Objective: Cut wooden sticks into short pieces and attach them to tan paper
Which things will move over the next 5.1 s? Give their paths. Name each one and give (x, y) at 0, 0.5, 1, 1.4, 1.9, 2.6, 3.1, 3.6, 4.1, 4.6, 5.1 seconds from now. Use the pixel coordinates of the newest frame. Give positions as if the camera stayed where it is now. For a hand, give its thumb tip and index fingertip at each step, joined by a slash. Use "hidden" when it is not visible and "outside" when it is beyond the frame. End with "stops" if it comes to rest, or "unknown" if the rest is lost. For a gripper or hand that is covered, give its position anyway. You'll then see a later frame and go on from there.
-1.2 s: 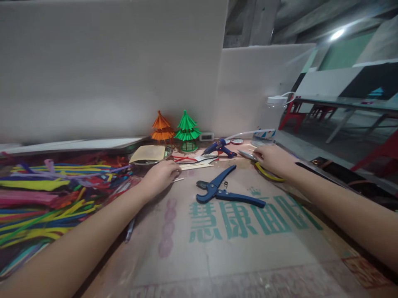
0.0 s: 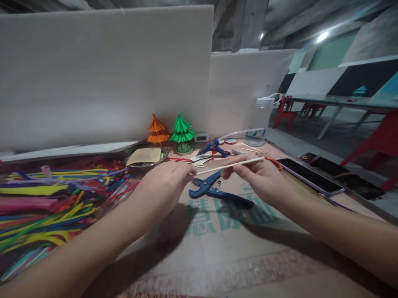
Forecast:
blue pipe cutter: (211, 188) (210, 185) (209, 185) (215, 182) (223, 175) (234, 185) (238, 188) (243, 192) (244, 191) (244, 185) (244, 188)
thin wooden stick: (228, 166) (213, 157) (199, 146) (196, 144) (221, 164) (244, 212) (251, 230) (251, 243) (253, 242) (254, 233) (253, 243)
left hand: (190, 175)/(193, 178) (199, 180)/(201, 185) (188, 164)/(187, 171) (184, 159)/(184, 171) (194, 172)/(194, 180) (202, 190)/(203, 204) (204, 195)/(207, 209) (206, 200)/(209, 213) (209, 203)/(213, 213) (210, 202)/(210, 209) (205, 201)/(208, 212)
right hand: (230, 165)/(224, 169) (221, 203)/(210, 169) (219, 192)/(213, 179) (224, 190)/(218, 176) (218, 184)/(219, 166) (241, 172)/(237, 161) (245, 166)/(242, 162) (245, 166)/(242, 164) (246, 165)/(246, 167) (244, 174)/(241, 162) (245, 169)/(245, 165)

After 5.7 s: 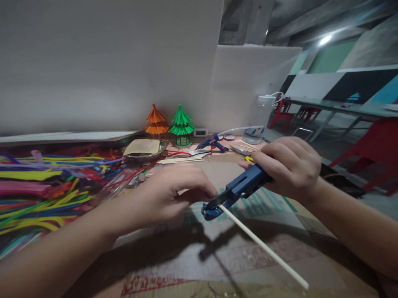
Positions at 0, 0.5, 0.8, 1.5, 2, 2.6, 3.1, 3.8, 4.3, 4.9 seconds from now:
blue pipe cutter: (244, 185) (242, 185) (242, 185) (241, 188) (242, 188) (240, 188) (241, 188) (236, 187) (238, 191) (242, 186)
thin wooden stick: (254, 238) (251, 236) (251, 240) (249, 246) (249, 247) (246, 249) (246, 246) (242, 235) (239, 236) (250, 241)
left hand: (205, 193)/(213, 206) (208, 196)/(212, 205) (211, 201)/(215, 207) (208, 196)/(212, 207) (209, 198)/(212, 208) (211, 198)/(213, 211) (210, 198)/(215, 211) (200, 193)/(213, 205) (203, 197)/(217, 213) (212, 200)/(216, 209)

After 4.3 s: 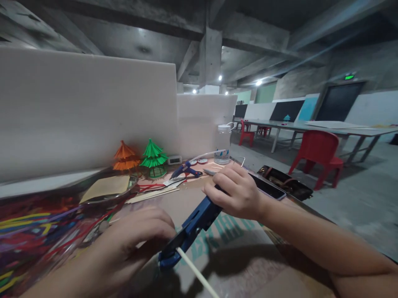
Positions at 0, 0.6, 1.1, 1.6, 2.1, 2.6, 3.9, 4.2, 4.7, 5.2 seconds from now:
blue pipe cutter: (199, 221) (204, 214) (203, 215) (205, 218) (205, 219) (207, 221) (192, 210) (192, 212) (196, 211) (201, 212)
thin wooden stick: (198, 273) (206, 276) (204, 278) (206, 291) (208, 292) (207, 296) (193, 205) (195, 214) (200, 226) (211, 248)
left hand: (164, 237)/(176, 253) (172, 239)/(176, 249) (172, 243)/(176, 250) (172, 245)/(178, 256) (173, 245)/(179, 257) (172, 245)/(179, 260) (169, 217)/(172, 225) (172, 221)/(174, 227) (166, 227)/(167, 236) (164, 239)/(169, 248)
right hand: (206, 188)/(205, 189) (208, 185)/(205, 188) (203, 190)/(205, 188) (204, 191)/(206, 192) (203, 193)/(206, 191) (203, 194)/(206, 194) (192, 219)/(189, 211) (196, 216)/(191, 210) (203, 207)/(190, 192) (208, 194)/(195, 185)

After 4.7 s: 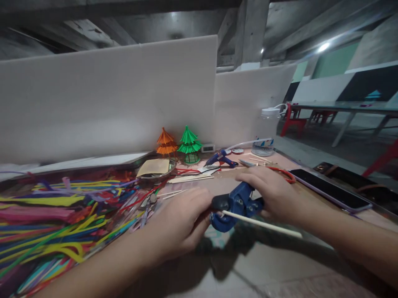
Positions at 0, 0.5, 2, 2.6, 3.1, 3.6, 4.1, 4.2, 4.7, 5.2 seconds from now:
blue pipe cutter: (239, 203) (250, 205) (257, 203) (261, 206) (265, 208) (265, 215) (264, 217) stops
thin wooden stick: (250, 220) (269, 249) (279, 244) (292, 270) (292, 274) (293, 297) outside outside outside outside
left hand: (211, 212)/(213, 221) (211, 223)/(217, 233) (214, 219)/(224, 228) (216, 223)/(231, 237) (217, 221)/(235, 232) (218, 223)/(237, 238) (215, 222)/(235, 238) (215, 222)/(236, 237) (218, 223)/(236, 242) (217, 222)/(236, 241)
right hand: (246, 200)/(233, 181) (257, 187)/(243, 175) (263, 184)/(249, 171) (260, 181)/(255, 176) (262, 174)/(263, 175) (265, 175)/(263, 179) (261, 178)/(261, 180) (259, 179)/(261, 180) (259, 179)/(259, 181) (259, 180)/(261, 184)

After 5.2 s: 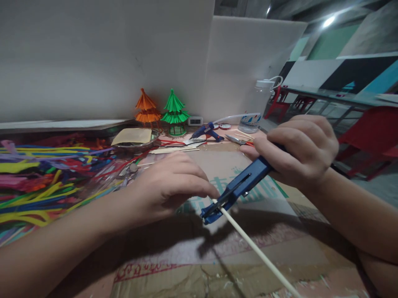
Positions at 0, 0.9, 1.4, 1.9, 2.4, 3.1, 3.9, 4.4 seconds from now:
blue pipe cutter: (244, 182) (245, 182) (234, 172) (231, 171) (219, 171) (212, 175) (211, 175) (207, 174)
thin wooden stick: (256, 248) (257, 248) (249, 197) (242, 186) (217, 156) (196, 174) (195, 174) (179, 149)
left hand: (199, 185)/(216, 201) (202, 188)/(216, 202) (194, 182)/(203, 194) (198, 184)/(205, 190) (201, 178)/(205, 141) (200, 182)/(211, 164) (204, 182)/(211, 163) (185, 157)/(194, 124)
right hand: (245, 147)/(248, 150) (244, 151)/(249, 151) (242, 153)/(243, 148) (242, 155)/(239, 153) (226, 172)/(227, 170) (211, 187)/(217, 186) (210, 187)/(220, 186) (217, 179)/(216, 168)

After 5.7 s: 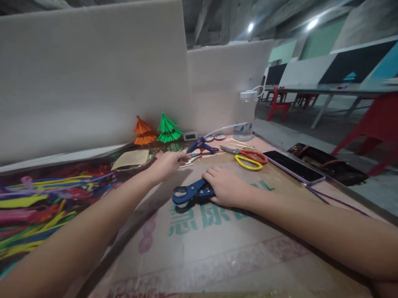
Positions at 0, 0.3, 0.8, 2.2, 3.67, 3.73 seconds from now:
blue pipe cutter: (197, 192) (198, 191) (198, 191) (213, 178) (226, 186) (227, 184)
thin wooden stick: hidden hidden hidden (225, 204) (234, 225) (234, 218)
left hand: (187, 161)/(191, 161) (174, 169)/(175, 170) (173, 171)/(172, 165) (177, 192)/(185, 202) (182, 207)/(193, 217) (184, 209)/(194, 215)
right hand: (208, 195)/(205, 183) (210, 195)/(205, 183) (210, 194)/(205, 183) (223, 164)/(212, 152) (221, 164)/(224, 158) (221, 163)/(222, 157)

